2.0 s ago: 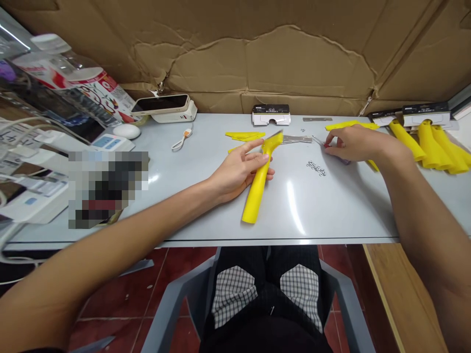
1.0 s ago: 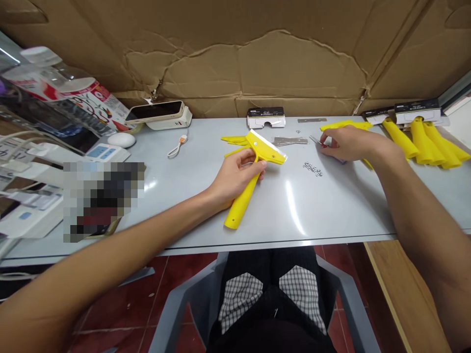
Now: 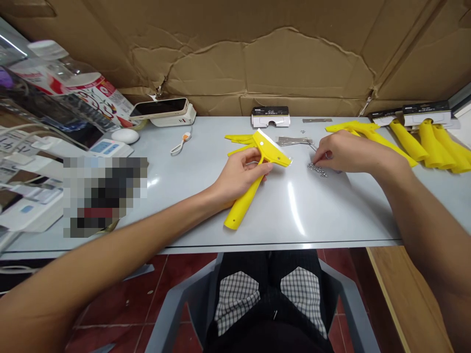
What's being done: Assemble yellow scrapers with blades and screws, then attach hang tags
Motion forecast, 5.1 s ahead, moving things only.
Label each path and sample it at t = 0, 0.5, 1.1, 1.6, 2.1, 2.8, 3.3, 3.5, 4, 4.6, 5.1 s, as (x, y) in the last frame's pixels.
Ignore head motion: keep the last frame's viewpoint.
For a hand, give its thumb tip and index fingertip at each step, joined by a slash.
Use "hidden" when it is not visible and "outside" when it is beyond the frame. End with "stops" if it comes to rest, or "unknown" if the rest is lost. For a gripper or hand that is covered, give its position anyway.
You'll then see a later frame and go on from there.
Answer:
small metal nut: hidden (304, 153) (283, 163) (285, 162) (284, 162) (284, 163) (283, 159) (283, 156) hidden hidden hidden
left hand: (276, 166)/(274, 161) (279, 170)/(275, 164) (280, 171)/(278, 165) (279, 172)/(277, 165) (279, 171)/(277, 165) (279, 171)/(277, 165) (277, 165)/(276, 159) (271, 170)/(262, 139) (268, 176)/(282, 162) (271, 175)/(284, 163) (278, 164)/(271, 153)
right hand: (317, 165)/(317, 169) (304, 157)/(306, 162) (285, 162)/(283, 168) (290, 159)/(281, 163) (295, 163)/(281, 168) (296, 156)/(283, 152) (287, 161)/(285, 150) (286, 158)/(289, 148) (283, 160)/(286, 148) (280, 153)/(286, 147) (315, 157)/(315, 159)

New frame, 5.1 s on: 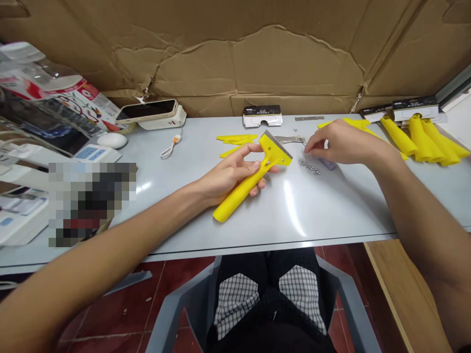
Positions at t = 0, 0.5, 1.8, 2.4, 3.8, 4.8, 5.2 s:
clear-handled screwdriver: (322, 158) hidden hidden hidden (313, 153) stops
small metal screw: hidden hidden (297, 151) (274, 157) (266, 149) stops
right hand: (308, 155)/(308, 157) (304, 164)/(305, 165) (302, 153)/(300, 159) (279, 156)/(277, 160) (308, 145)/(315, 147) (319, 175)/(306, 156) (322, 173)/(307, 155)

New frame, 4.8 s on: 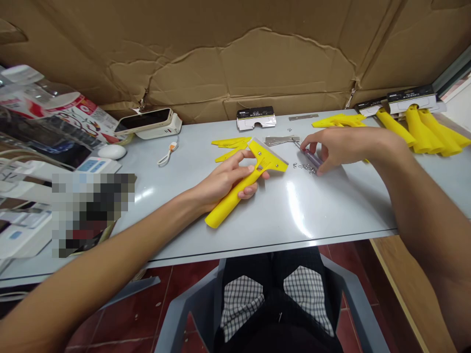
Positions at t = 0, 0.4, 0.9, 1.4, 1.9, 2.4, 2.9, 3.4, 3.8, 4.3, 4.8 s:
clear-handled screwdriver: (308, 155) (307, 154) (304, 154) (296, 162) (295, 167) (295, 166) (294, 162) (290, 142) (287, 138) stops
right hand: (315, 174)/(302, 155) (317, 171)/(303, 153) (318, 169)/(301, 153) (314, 182)/(288, 161) (313, 185)/(286, 167) (311, 184)/(286, 166) (314, 178)/(283, 162) (297, 142)/(291, 141) (287, 133)/(279, 135) (287, 140)/(279, 138) (287, 143)/(286, 141)

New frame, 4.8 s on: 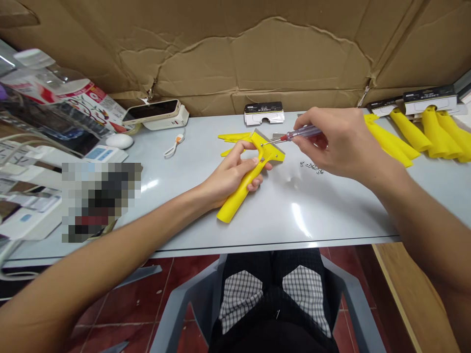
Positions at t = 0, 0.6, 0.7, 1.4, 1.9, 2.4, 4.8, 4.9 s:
clear-handled screwdriver: (295, 134) (294, 136) (295, 136) (293, 139) (297, 142) (298, 142) hidden (295, 146)
right hand: (297, 140)/(296, 138) (298, 140)/(292, 136) (298, 140)/(292, 136) (290, 143)/(295, 143) (297, 143)/(290, 149) (292, 141)/(293, 144) unknown

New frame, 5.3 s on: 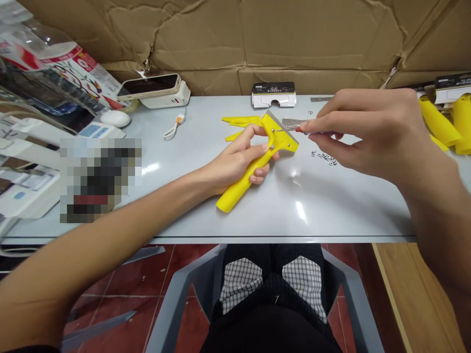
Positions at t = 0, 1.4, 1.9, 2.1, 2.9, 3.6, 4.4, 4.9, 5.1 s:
clear-handled screwdriver: (312, 128) (318, 133) (313, 139) (315, 139) (311, 134) (312, 134) (315, 133) (312, 134) (318, 134)
left hand: (276, 148)/(271, 131) (277, 149)/(271, 129) (278, 150)/(270, 128) (278, 150)/(271, 131) (278, 146)/(278, 135) (276, 148)/(283, 142) stops
right hand: (312, 133)/(302, 139) (314, 138)/(295, 139) (310, 143)/(300, 140) (309, 145)/(305, 142) (305, 137)/(296, 141) (308, 137)/(298, 142) (308, 142)/(306, 132) (307, 138)/(322, 148) (309, 139)/(298, 131)

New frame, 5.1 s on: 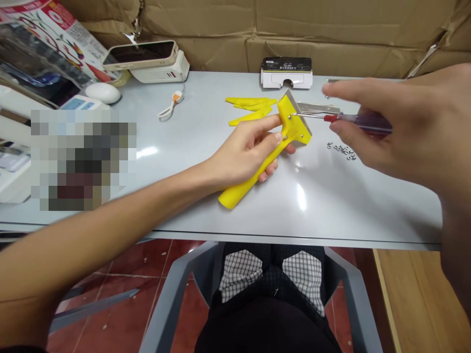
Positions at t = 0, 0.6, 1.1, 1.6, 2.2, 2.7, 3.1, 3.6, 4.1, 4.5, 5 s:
clear-handled screwdriver: (346, 120) (350, 117) (349, 119) (349, 120) (350, 122) (348, 125) (348, 124) (348, 123) (346, 112) (344, 108) (342, 110)
left hand: (293, 137)/(301, 129) (292, 135)/(303, 129) (292, 136)/(303, 127) (294, 135)/(306, 126) (297, 136)/(305, 130) (298, 134)/(298, 127) (307, 133)/(303, 120) (299, 137)/(303, 128) (301, 136)/(303, 124) (301, 135)/(304, 125) (293, 136)/(301, 131)
right hand: (334, 126)/(319, 115) (341, 123)/(322, 124) (341, 122)/(321, 123) (337, 123)/(320, 122) (343, 124)/(327, 129) (334, 127)/(325, 132) unknown

